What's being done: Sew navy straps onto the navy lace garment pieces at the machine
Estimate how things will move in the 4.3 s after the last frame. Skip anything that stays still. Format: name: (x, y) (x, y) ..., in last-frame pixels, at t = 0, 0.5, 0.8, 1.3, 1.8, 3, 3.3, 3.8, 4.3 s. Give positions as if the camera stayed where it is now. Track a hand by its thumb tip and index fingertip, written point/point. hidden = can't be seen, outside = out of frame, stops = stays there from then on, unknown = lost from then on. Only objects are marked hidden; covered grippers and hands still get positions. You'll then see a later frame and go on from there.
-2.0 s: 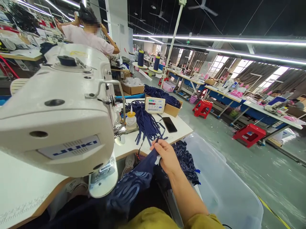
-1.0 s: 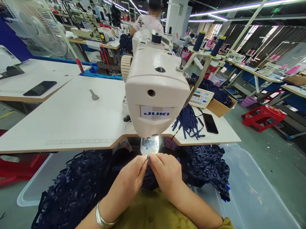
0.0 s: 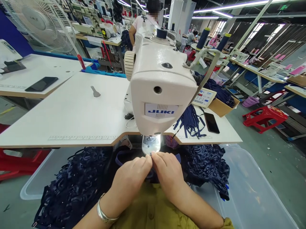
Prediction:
navy lace garment piece: (151, 174) (153, 174) (156, 172) (154, 176) (154, 175) (153, 173) (155, 174) (145, 168) (141, 164)
left hand: (147, 166)/(151, 161) (145, 166)/(151, 157) (152, 168)/(155, 157) (151, 165)/(153, 166) (154, 168)/(155, 163) (154, 170)/(155, 172) (155, 170)/(156, 172) (153, 171)/(154, 169) (151, 171)/(157, 164)
right hand: (155, 160)/(150, 154) (158, 162)/(151, 155) (164, 153)/(161, 155) (157, 168)/(154, 169) (156, 162)/(154, 165) (156, 163)/(154, 165) (157, 163)/(155, 165) (159, 167)/(159, 168) (161, 167)/(160, 170)

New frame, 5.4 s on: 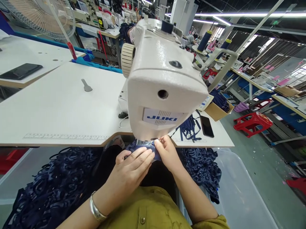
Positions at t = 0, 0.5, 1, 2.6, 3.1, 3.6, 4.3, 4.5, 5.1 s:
navy lace garment piece: (142, 150) (142, 148) (141, 147) (145, 175) (124, 169) (106, 165) (106, 165) hidden hidden
navy lace garment piece: hidden hidden hidden hidden (204, 161) (199, 164) (153, 171) (153, 175) (156, 175)
left hand: (148, 164)/(156, 156) (150, 158)/(154, 148) (150, 157)/(153, 147) (138, 163)/(141, 152) unknown
right hand: (156, 141)/(156, 143) (155, 135)/(152, 137) (154, 134)/(151, 137) outside/(145, 205) (179, 166)/(183, 163) (222, 162)/(214, 159) (151, 175)/(152, 158) (136, 187)/(133, 183) (155, 164)/(153, 161)

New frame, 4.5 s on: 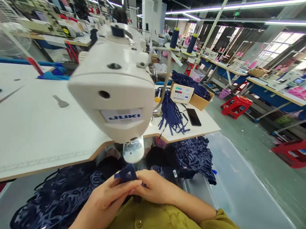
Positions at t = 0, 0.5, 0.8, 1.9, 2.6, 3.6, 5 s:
navy lace garment piece: (143, 174) (145, 174) (144, 168) (140, 165) (139, 165) (147, 171) (142, 163)
left hand: (131, 189)/(140, 184) (133, 167)/(137, 154) (134, 167)/(138, 155) (134, 165)/(137, 151) (133, 165)/(133, 151) (107, 167)/(111, 166) (122, 166)/(133, 149)
right hand: (128, 191)/(126, 188) (143, 164)/(142, 162) (141, 153)/(145, 149) (142, 141)/(142, 149) (141, 141)/(140, 147) (151, 151)/(150, 154) (145, 137)/(144, 139)

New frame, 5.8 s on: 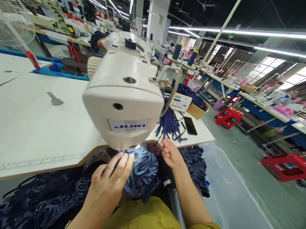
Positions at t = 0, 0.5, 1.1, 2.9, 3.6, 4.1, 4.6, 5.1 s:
navy lace garment piece: (142, 173) (135, 177) (136, 173) (138, 168) (137, 169) (139, 169) (139, 168) (133, 169)
navy strap with slider: (164, 132) (150, 141) (146, 145) hidden hidden hidden hidden hidden
left hand: (121, 173)/(135, 157) (139, 196)/(137, 165) (124, 181)/(137, 168) (137, 166)/(137, 155) (135, 168)/(135, 156) (136, 168)/(138, 156) (137, 167)/(138, 155) (128, 171)/(127, 160)
right hand: (163, 139)/(161, 143) (146, 143)/(146, 143) (139, 151)/(139, 150) (136, 142)/(130, 143) (136, 141)/(131, 143) (137, 141)/(132, 139) (137, 141)/(132, 142) (133, 140)/(131, 138)

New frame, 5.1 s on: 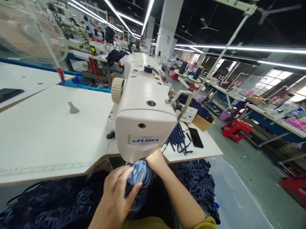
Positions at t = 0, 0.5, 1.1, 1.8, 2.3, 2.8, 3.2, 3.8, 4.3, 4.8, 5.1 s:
navy lace garment piece: (140, 181) (132, 185) (117, 200) (132, 212) (138, 207) (142, 210) (141, 206) (137, 209) (139, 211) (138, 205) (140, 197)
navy strap with slider: hidden hidden (166, 173) (136, 190) (139, 193) (144, 190) (150, 181) (157, 178) (161, 199) (153, 178) (149, 164)
right hand: (141, 150)/(139, 148) (158, 141)/(156, 141) (200, 148)/(198, 150) (140, 195)/(136, 195) (142, 193)/(137, 196) (146, 188)/(143, 190) (147, 186)/(145, 176) (146, 192)/(144, 189) (148, 193)/(146, 196) (144, 182)/(141, 184) (143, 171)/(141, 171)

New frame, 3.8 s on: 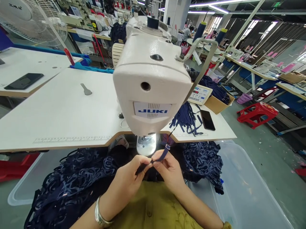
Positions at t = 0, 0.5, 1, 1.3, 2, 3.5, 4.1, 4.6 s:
navy lace garment piece: (147, 174) (149, 176) (149, 172) (150, 166) (152, 152) (153, 152) (157, 155) (129, 175)
navy strap with slider: (165, 152) (169, 169) (162, 152) (157, 140) (155, 137) (154, 139) (159, 140) hidden
left hand: (148, 167)/(150, 164) (147, 169)/(152, 156) (148, 161)/(146, 162) (143, 163)/(146, 154) (147, 158)/(153, 149) (149, 152)/(149, 141) (150, 152)/(154, 141) (106, 160)/(105, 164)
right hand: (155, 163)/(153, 160) (156, 164)/(155, 166) (153, 155)/(150, 156) (152, 146)/(150, 146) (156, 135)/(156, 136) (152, 130)/(148, 130) (160, 138)/(158, 137) (143, 178)/(146, 178)

